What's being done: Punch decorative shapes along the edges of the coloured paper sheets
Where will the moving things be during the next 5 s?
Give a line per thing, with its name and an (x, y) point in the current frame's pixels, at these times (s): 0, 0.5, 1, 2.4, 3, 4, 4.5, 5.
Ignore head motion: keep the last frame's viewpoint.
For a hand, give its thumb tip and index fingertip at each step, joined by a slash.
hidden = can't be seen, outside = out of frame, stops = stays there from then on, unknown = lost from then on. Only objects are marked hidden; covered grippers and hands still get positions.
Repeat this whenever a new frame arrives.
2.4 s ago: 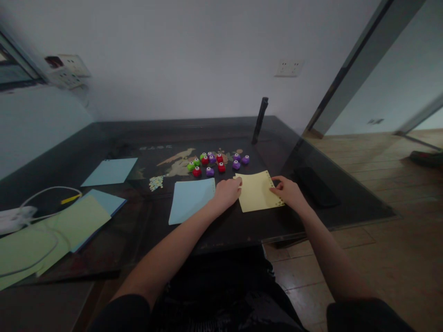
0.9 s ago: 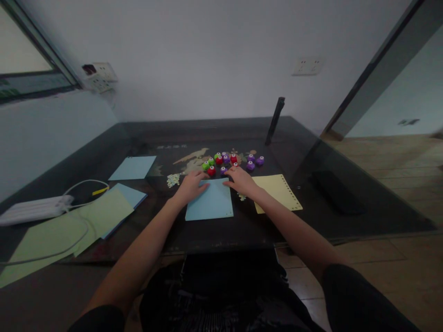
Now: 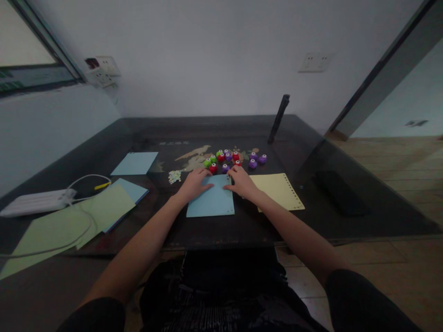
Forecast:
light blue paper sheet with punched edge: (211, 196) (211, 195) (222, 168) (255, 150) (255, 151) (252, 150) (245, 153) (244, 154)
small green craft punch: (208, 164) (208, 164) hidden (207, 160) (236, 174) (238, 177) stops
left hand: (212, 184)/(212, 177) (210, 179)/(210, 174) (210, 173)/(210, 175) (208, 164)/(207, 160) (240, 177)/(239, 173) (241, 180)/(240, 175) (244, 181)/(240, 179) (245, 181)/(242, 181)
right hand: (224, 188)/(227, 178) (224, 188)/(228, 187) (234, 166)/(234, 164) (257, 168)/(258, 163) (255, 168)/(257, 163) (252, 169)/(253, 166) (249, 171)/(250, 167) (246, 173)/(247, 171)

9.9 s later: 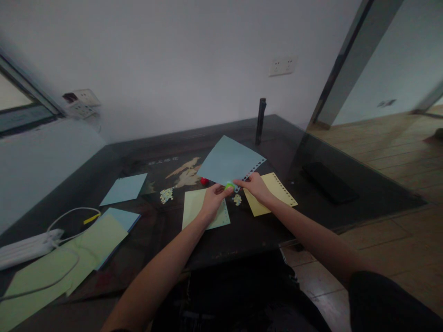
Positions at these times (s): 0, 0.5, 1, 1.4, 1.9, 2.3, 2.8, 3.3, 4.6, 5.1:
light blue paper sheet with punched edge: (231, 162) (229, 160) (229, 159) (230, 158) (235, 153) (239, 152) (239, 151) (238, 151) (233, 157) (234, 155)
left hand: (234, 189)/(232, 186) (234, 189)/(233, 184) (235, 189)/(233, 184) (237, 190)/(234, 184) (236, 192)/(233, 185) (237, 194)/(237, 186) (235, 187)/(239, 193) (232, 184)/(236, 192) (228, 181)/(234, 188) (228, 181)/(234, 189)
right hand: (233, 181)/(235, 181) (233, 181)/(235, 181) (233, 181)/(235, 180) (234, 180)/(236, 180) (237, 175)/(239, 176) stops

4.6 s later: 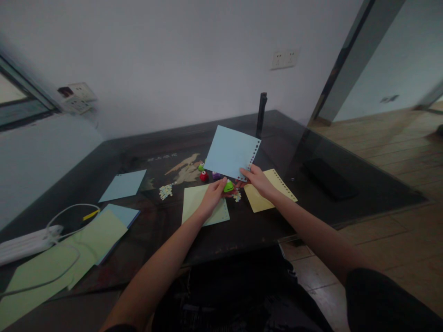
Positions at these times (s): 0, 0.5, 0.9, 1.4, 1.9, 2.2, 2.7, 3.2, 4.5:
light blue paper sheet with punched edge: (233, 153) (234, 151) (249, 142) (265, 133) (269, 129) (269, 127) (268, 128) (268, 128) (234, 155)
small green craft punch: (229, 186) (229, 186) (228, 185) (233, 185) (244, 170) (243, 168) (244, 168) (246, 166) hidden
left hand: (228, 177)/(234, 184) (228, 177)/(234, 185) (227, 178)/(232, 178) (235, 184)/(236, 182) (247, 172)/(250, 169) (246, 168)/(247, 166) (248, 169)/(247, 167) (251, 165)/(250, 163) (220, 152)/(215, 137)
right hand: (238, 169)/(239, 170) (239, 168)/(241, 171) (252, 157)/(253, 159) (265, 148)/(266, 152) (268, 146)/(268, 150) (269, 146)/(268, 150) (269, 146)/(268, 151) (268, 146)/(268, 150) (250, 165)/(249, 162)

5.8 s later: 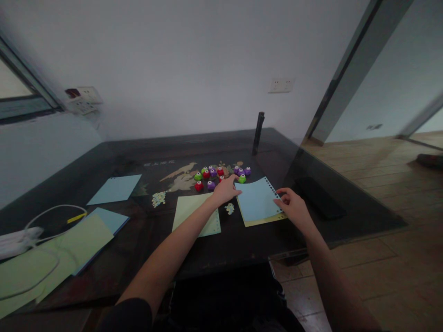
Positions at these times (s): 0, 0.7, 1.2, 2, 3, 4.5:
left hand: (241, 193)/(240, 181) (241, 198)/(241, 187) (241, 199)/(241, 189) (241, 198)/(240, 189) (241, 198)/(240, 188) (208, 205)/(206, 193)
right hand: (276, 200)/(276, 195) (277, 205)/(275, 202) (277, 207)/(274, 205) (277, 209)/(273, 208) (277, 208)/(273, 205) (212, 202)/(212, 194)

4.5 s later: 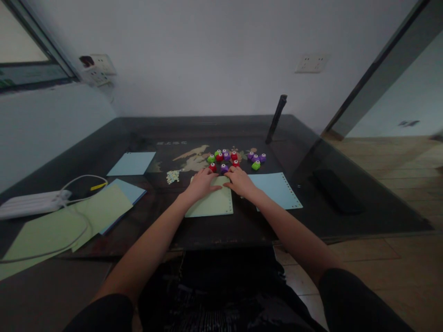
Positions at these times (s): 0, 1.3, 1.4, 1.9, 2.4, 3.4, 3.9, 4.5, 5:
light green paper sheet with punched edge: (211, 199) (206, 189) (206, 188) (210, 182) (211, 182) (212, 180) (211, 175) stops
small red craft punch: (236, 164) (236, 164) (236, 164) (236, 164) (236, 164) (239, 165) (243, 172) stops
left hand: (220, 188)/(218, 175) (204, 171)/(202, 172) (202, 169)/(200, 170) (205, 177)/(205, 178) (205, 177)/(204, 178) (206, 175)/(205, 177) stops
right hand: (224, 185)/(224, 177) (221, 186)/(226, 187) (221, 183)/(226, 186) (226, 169)/(229, 176) (238, 159)/(237, 161) (238, 168)/(237, 163) (242, 171)/(241, 166) stops

